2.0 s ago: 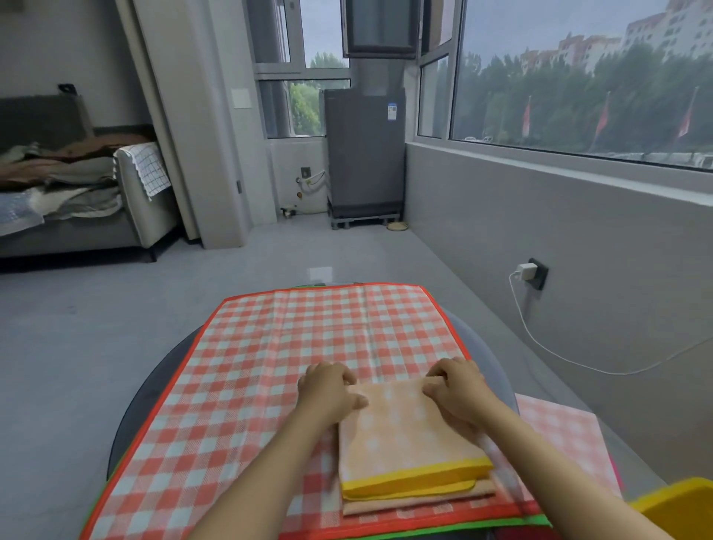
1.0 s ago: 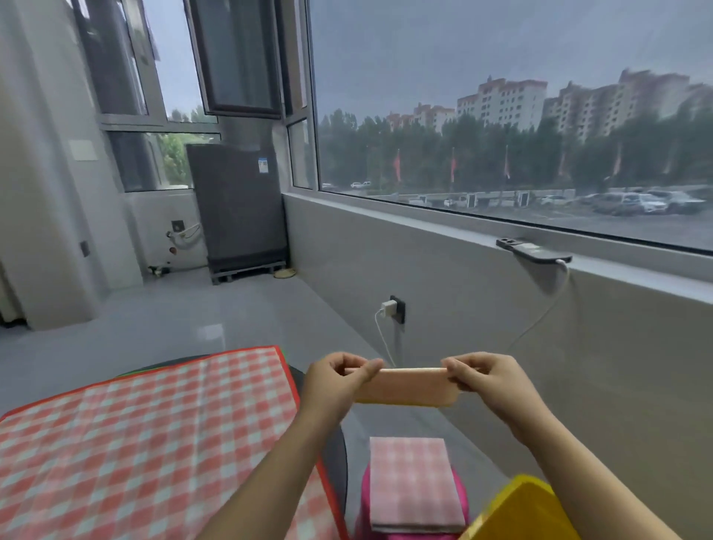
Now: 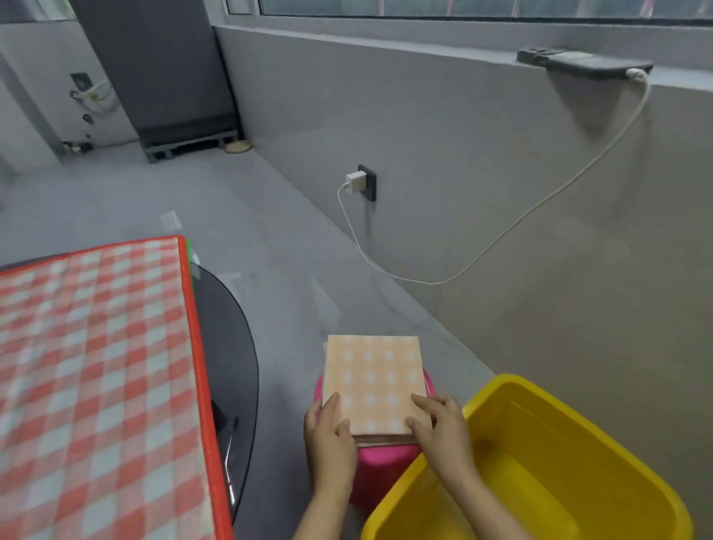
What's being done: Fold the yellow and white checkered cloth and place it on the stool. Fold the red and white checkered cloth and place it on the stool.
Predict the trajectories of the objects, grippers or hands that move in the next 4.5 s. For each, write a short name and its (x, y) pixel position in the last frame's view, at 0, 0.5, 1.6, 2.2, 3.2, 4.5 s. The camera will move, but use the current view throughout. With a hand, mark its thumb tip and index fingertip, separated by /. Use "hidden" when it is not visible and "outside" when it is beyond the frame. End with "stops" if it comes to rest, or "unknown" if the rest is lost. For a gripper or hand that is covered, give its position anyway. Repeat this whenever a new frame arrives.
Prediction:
yellow and white checkered cloth: (374, 384) (370, 386) (360, 395) stops
red and white checkered cloth: (95, 384) (95, 384) (95, 384) (95, 384) (125, 382) (147, 371)
left hand: (340, 420)/(336, 393) (338, 428)/(333, 400) (227, 389)/(238, 335) outside outside outside
right hand: (408, 416)/(413, 393) (407, 413)/(409, 390) (318, 367)/(321, 314) outside outside outside

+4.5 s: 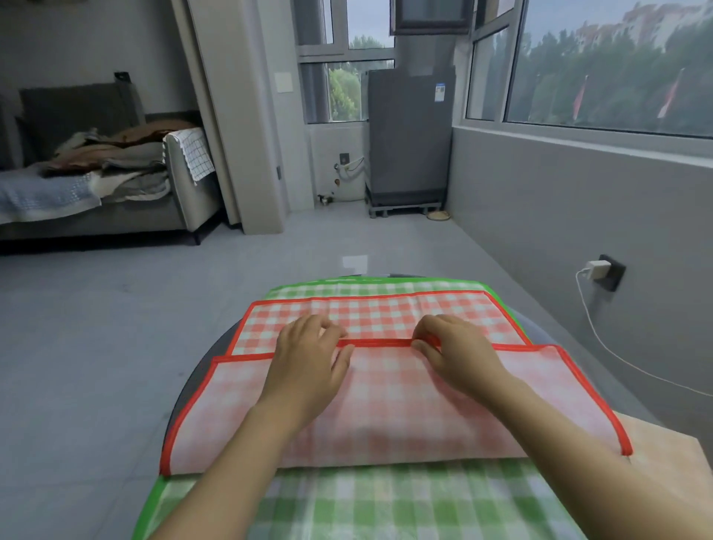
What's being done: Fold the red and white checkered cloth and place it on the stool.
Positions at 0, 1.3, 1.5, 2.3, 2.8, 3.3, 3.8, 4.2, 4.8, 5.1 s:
red and white checkered cloth: (388, 373) (377, 376) (373, 370) (377, 365) (383, 366) (381, 363) (384, 388) (381, 410) (380, 396) (379, 386)
left hand: (351, 344)/(345, 342) (400, 409)/(392, 365) (398, 410)/(391, 368) (391, 405)/(388, 368) (302, 404)/(309, 369) (282, 398)/(289, 366) (340, 299)/(346, 295) (346, 293)/(342, 295) (346, 268)/(341, 276) (338, 295)/(331, 297)
right hand: (412, 335)/(413, 334) (411, 404)/(400, 366) (440, 408)/(428, 368) (421, 381)/(417, 352) (395, 386)/(393, 355) (396, 382)/(393, 355) (392, 309)/(390, 304) (391, 288)/(396, 289) (406, 267)/(410, 271) (416, 279)/(417, 283)

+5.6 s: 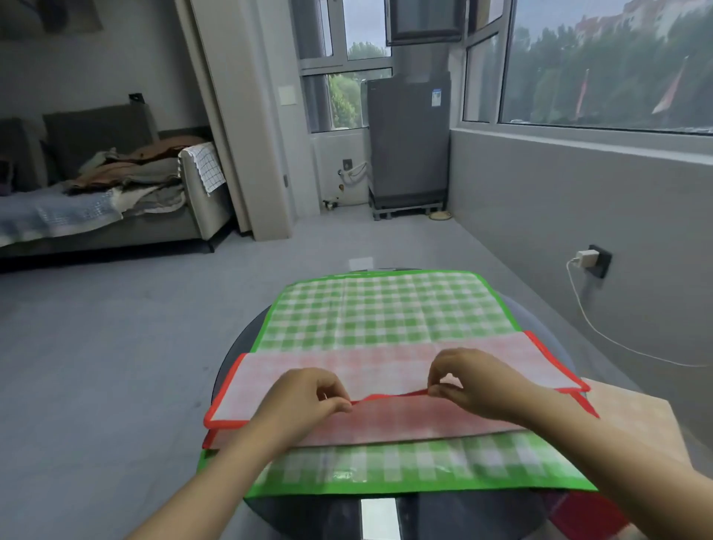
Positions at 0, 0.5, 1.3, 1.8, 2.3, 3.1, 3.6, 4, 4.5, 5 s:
red and white checkered cloth: (390, 387) (389, 388) (391, 388) (389, 393) (400, 398) (381, 392) (387, 394) (390, 393) (393, 395) (415, 382)
left hand: (353, 405)/(350, 409) (353, 437)/(347, 437) (383, 364)/(379, 337) (382, 369)/(380, 339) (382, 369)/(379, 339) (339, 366)/(339, 338) (285, 362)/(287, 344) (276, 363)/(270, 356) (250, 347)/(248, 348) (303, 291)/(301, 300)
right hand: (424, 385)/(427, 385) (426, 424)/(430, 419) (416, 422)/(403, 402) (392, 363)/(393, 337) (462, 348)/(472, 320) (377, 364)/(378, 335) (371, 366)/(377, 336) (330, 399)/(327, 365) (323, 425)/(325, 366) (340, 390)/(345, 365)

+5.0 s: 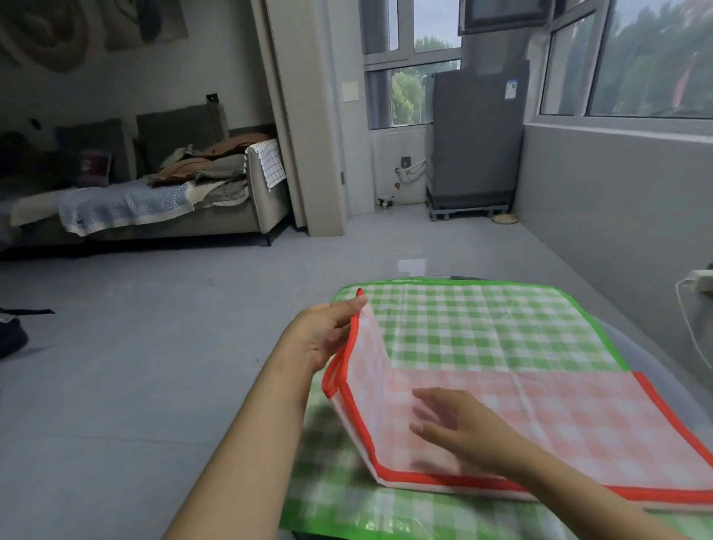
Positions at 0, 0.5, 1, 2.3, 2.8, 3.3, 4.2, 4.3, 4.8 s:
red and white checkered cloth: (496, 423) (554, 435) (546, 430) (524, 411) (532, 416) (525, 415) (527, 403) (526, 403) (536, 424)
left hand: (366, 300)/(363, 311) (489, 360)/(473, 359) (488, 363)/(491, 367) (528, 443)/(511, 387) (511, 420)/(504, 383) (480, 371)/(473, 389) (459, 354)/(463, 356) (456, 353)/(461, 358) (442, 357)/(465, 374)
right hand: (405, 423)/(408, 389) (508, 390)/(497, 405) (509, 445)/(508, 405) (541, 421)/(533, 422) (581, 449)/(562, 391) (563, 388)/(559, 372) (566, 369)/(574, 369) (573, 365)/(574, 366) (595, 365)/(578, 380)

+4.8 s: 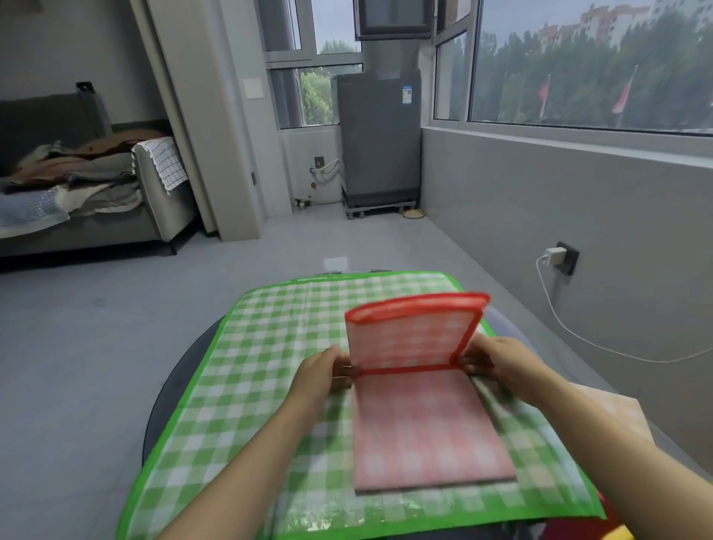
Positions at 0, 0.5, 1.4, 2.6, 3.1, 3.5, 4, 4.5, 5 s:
red and white checkered cloth: (421, 395) (431, 423) (421, 426) (423, 420) (485, 328) (626, 304) (653, 347) (603, 418) (595, 425)
left hand: (338, 348)/(359, 361) (362, 367)/(367, 378) (403, 394)/(390, 355) (373, 381)/(363, 361) (446, 302)/(443, 289) (584, 284)/(583, 285) (604, 349)/(585, 331) (565, 435)/(550, 415) (563, 448)/(549, 423)
right hand: (465, 335)/(453, 350) (440, 369)/(441, 356) (432, 394)/(434, 352) (452, 367)/(460, 360) (557, 274)/(542, 291) (696, 299)/(689, 290) outside (653, 455)/(653, 440) (640, 459)/(641, 440)

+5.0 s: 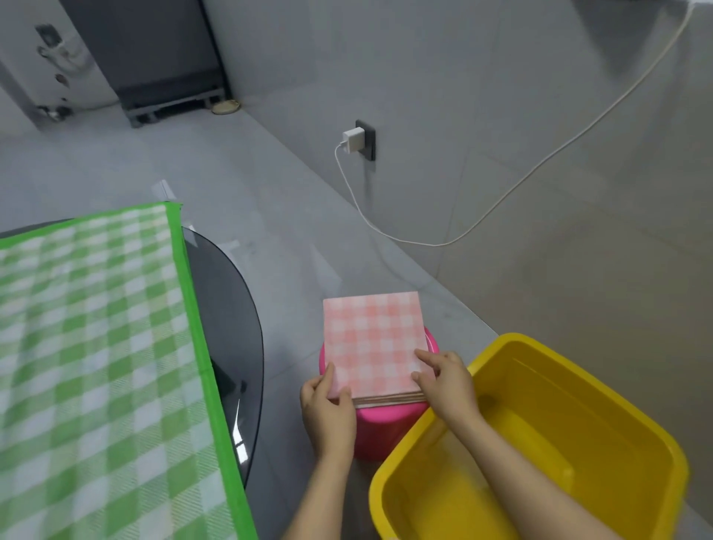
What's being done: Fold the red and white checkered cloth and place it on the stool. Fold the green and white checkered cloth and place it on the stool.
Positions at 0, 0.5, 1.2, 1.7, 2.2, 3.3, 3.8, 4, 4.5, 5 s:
red and white checkered cloth: (375, 345) (377, 346) (391, 342) stops
green and white checkered cloth: (98, 367) (98, 367) (98, 367) (98, 367) (98, 367) (99, 372) (81, 355) (83, 360) (119, 353) (146, 351)
left hand: (343, 387)/(330, 361) (341, 386)/(332, 366) (323, 345)/(329, 297) outside outside outside outside outside outside outside
right hand: (413, 368)/(417, 344) (416, 370)/(419, 348) (393, 336)/(378, 312) outside outside outside outside outside outside outside

